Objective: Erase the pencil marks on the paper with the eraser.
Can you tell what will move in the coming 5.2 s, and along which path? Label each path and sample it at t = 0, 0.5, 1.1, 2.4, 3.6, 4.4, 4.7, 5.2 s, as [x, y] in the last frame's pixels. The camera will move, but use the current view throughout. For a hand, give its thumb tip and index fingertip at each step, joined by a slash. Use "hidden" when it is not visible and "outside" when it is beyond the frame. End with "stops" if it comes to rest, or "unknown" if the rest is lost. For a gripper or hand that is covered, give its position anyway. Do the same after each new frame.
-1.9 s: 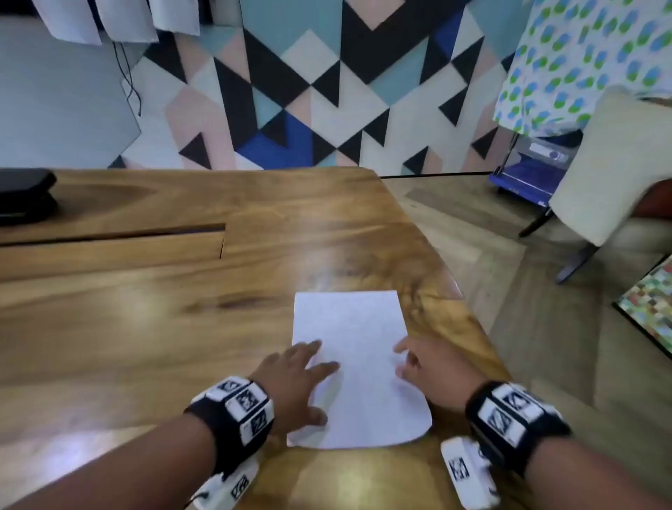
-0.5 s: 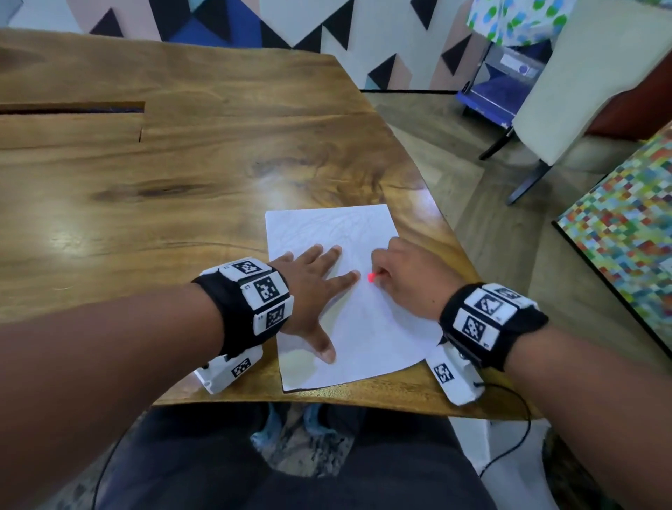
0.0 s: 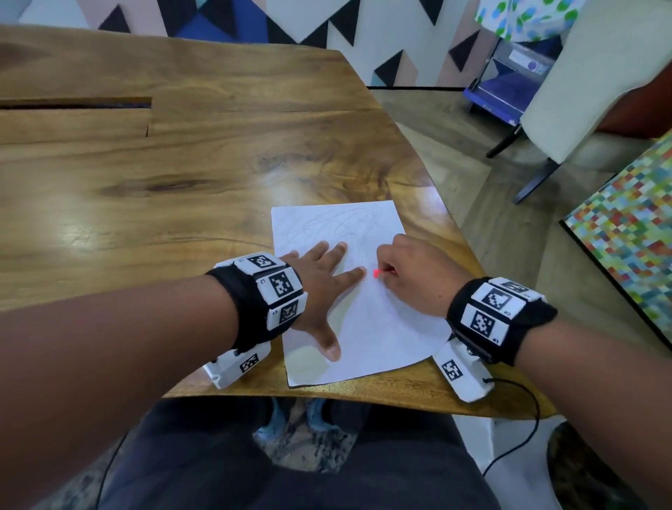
small pink-red eraser: [377, 273] [371, 301] [372, 315] [382, 311] [381, 344] [403, 300] [406, 294] [408, 287]
left hand: [334, 356]/[361, 262] [335, 356]/[367, 265] [332, 359]/[374, 273] [354, 360]/[381, 274] [352, 363]/[389, 282] [352, 361]/[394, 282] [370, 356]/[393, 285] [371, 355]/[401, 277]
right hand: [378, 271]/[389, 276] [374, 299]/[380, 302] [374, 312]/[382, 315] [385, 309]/[388, 312] [386, 343]/[388, 346] [408, 301]/[409, 305] [409, 297]/[411, 300] [411, 289]/[415, 291]

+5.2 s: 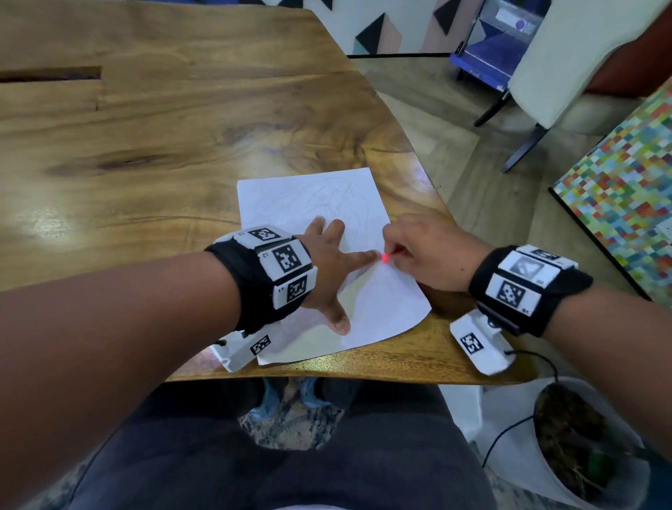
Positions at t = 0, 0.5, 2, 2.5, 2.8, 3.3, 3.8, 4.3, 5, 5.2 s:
small pink-red eraser: [385, 258] [386, 264] [390, 262] [321, 304] [329, 292] [326, 308] [309, 327] [365, 268] [331, 311] [338, 289]
left hand: [348, 330]/[378, 247] [351, 331]/[384, 249] [350, 329]/[366, 245] [290, 338]/[318, 246] [298, 336]/[320, 246] [296, 336]/[320, 245] [298, 337]/[320, 247] [294, 349]/[316, 257] [301, 359]/[322, 253] [301, 359]/[323, 255]
right hand: [389, 259]/[392, 261] [393, 263]/[395, 264] [393, 261]/[401, 264] [324, 298]/[325, 297] [335, 290]/[334, 293] [333, 305]/[334, 308] [312, 325]/[312, 318] [366, 267]/[375, 269] [332, 311]/[341, 311] [341, 288]/[349, 289]

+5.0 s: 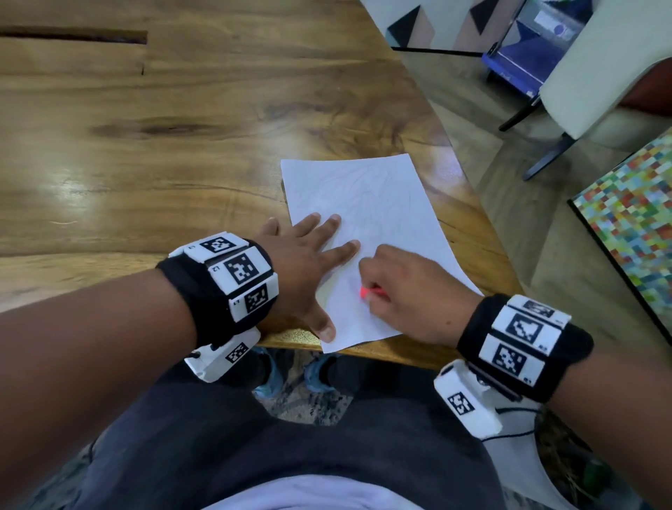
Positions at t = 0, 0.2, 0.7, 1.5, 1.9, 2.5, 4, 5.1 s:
white paper sheet with pencil marks: [373, 245] [372, 246] [372, 246] [372, 246] [372, 246] [372, 246] [383, 266] [384, 266]
small pink-red eraser: [365, 292] [373, 272] [361, 280] [340, 300] [342, 294] [347, 300] [328, 252] [340, 287]
left hand: [331, 336]/[357, 236] [331, 337]/[359, 238] [331, 337]/[358, 238] [330, 339]/[356, 238] [331, 339]/[346, 228] [332, 340]/[346, 230] [335, 333]/[328, 228] [334, 332]/[340, 232]
right hand: [366, 293]/[377, 293] [376, 271]/[384, 273] [364, 278]/[368, 280] [343, 299]/[345, 299] [346, 293]/[348, 294] [351, 299]/[357, 298] [331, 248]/[335, 253] [347, 285]/[350, 286]

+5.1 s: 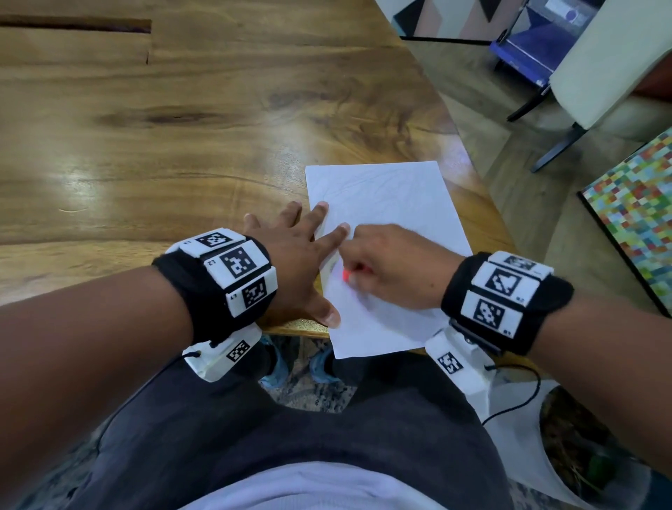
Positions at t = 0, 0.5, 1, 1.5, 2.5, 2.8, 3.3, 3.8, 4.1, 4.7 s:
white paper sheet with pencil marks: [390, 253] [390, 253] [390, 253] [390, 253] [391, 255] [412, 271] stops
small pink-red eraser: [345, 274] [343, 292] [342, 291] [354, 292] [383, 234] [348, 274] [338, 279] [338, 255] [348, 237] [347, 260]
left hand: [339, 320]/[345, 220] [339, 319]/[351, 222] [336, 321]/[349, 224] [336, 322]/[350, 225] [339, 290]/[328, 199] [353, 305]/[342, 207] [352, 306]/[339, 206] [351, 305]/[340, 208] [352, 305]/[338, 206] [352, 307]/[351, 210]
right hand: [352, 272]/[356, 274] [348, 289]/[352, 290] [345, 289]/[349, 290] [355, 288]/[363, 291] [388, 233]/[384, 236] [349, 272]/[358, 273] [344, 281]/[345, 280] [343, 256]/[343, 256] [352, 237]/[355, 239] [355, 261]/[356, 261]

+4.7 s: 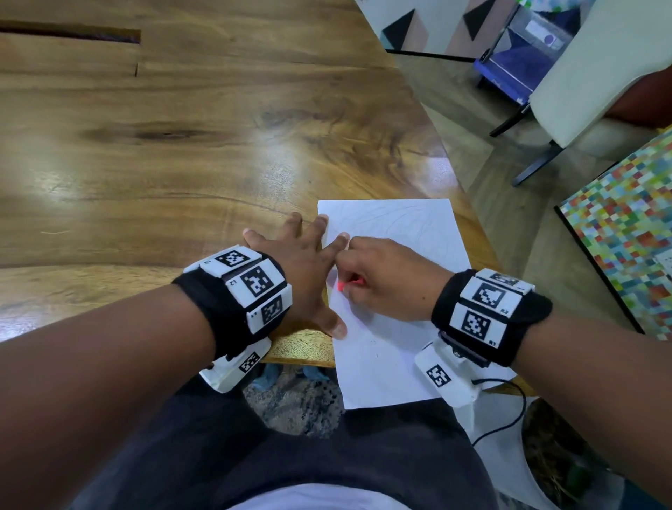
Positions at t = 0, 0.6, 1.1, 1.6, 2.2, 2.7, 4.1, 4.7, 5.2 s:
small pink-red eraser: [341, 286] [359, 250] [369, 255] [380, 247] [367, 275] [373, 275] [387, 270] [383, 291] [392, 292]
left hand: [345, 333]/[345, 234] [346, 331]/[354, 239] [346, 331]/[352, 236] [345, 331]/[358, 240] [345, 334]/[368, 244] [348, 332]/[366, 240] [355, 331]/[376, 247] [357, 330]/[384, 250] [358, 331]/[392, 251]
right hand: [349, 287]/[350, 286] [364, 252]/[366, 254] [371, 256]/[376, 259] [384, 245]/[388, 250] [373, 274]/[372, 276] [380, 274]/[381, 278] [392, 269]/[392, 270] [389, 289]/[389, 289] [397, 292]/[401, 294]

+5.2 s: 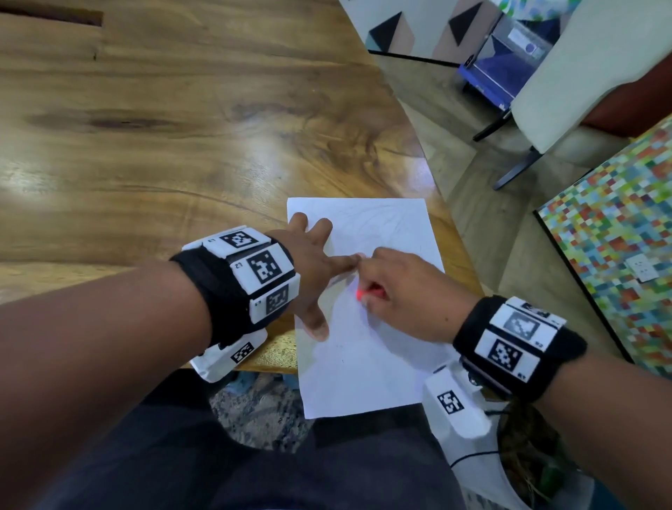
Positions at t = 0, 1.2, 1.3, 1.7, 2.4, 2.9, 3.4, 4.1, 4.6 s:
white paper sheet with pencil marks: [375, 300] [375, 300] [375, 300] [375, 300] [375, 300] [375, 300] [374, 299] [362, 299] [361, 298]
small pink-red eraser: [360, 294] [381, 279] [373, 307] [381, 293] [395, 275] [399, 270] [416, 267] [405, 272] [402, 278]
left hand: [325, 335]/[363, 251] [351, 330]/[375, 249] [351, 330]/[375, 249] [349, 332]/[376, 249] [345, 330]/[385, 258] [367, 323]/[385, 258] [368, 326]/[387, 251] [372, 338]/[387, 246] [371, 337]/[385, 244]
right hand: [366, 294]/[369, 297] [387, 279]/[392, 285] [382, 308]/[381, 312] [387, 294]/[389, 299] [399, 273]/[400, 278] [403, 268]/[406, 273] [418, 264]/[422, 268] [407, 271]/[408, 275] [407, 277]/[404, 280]

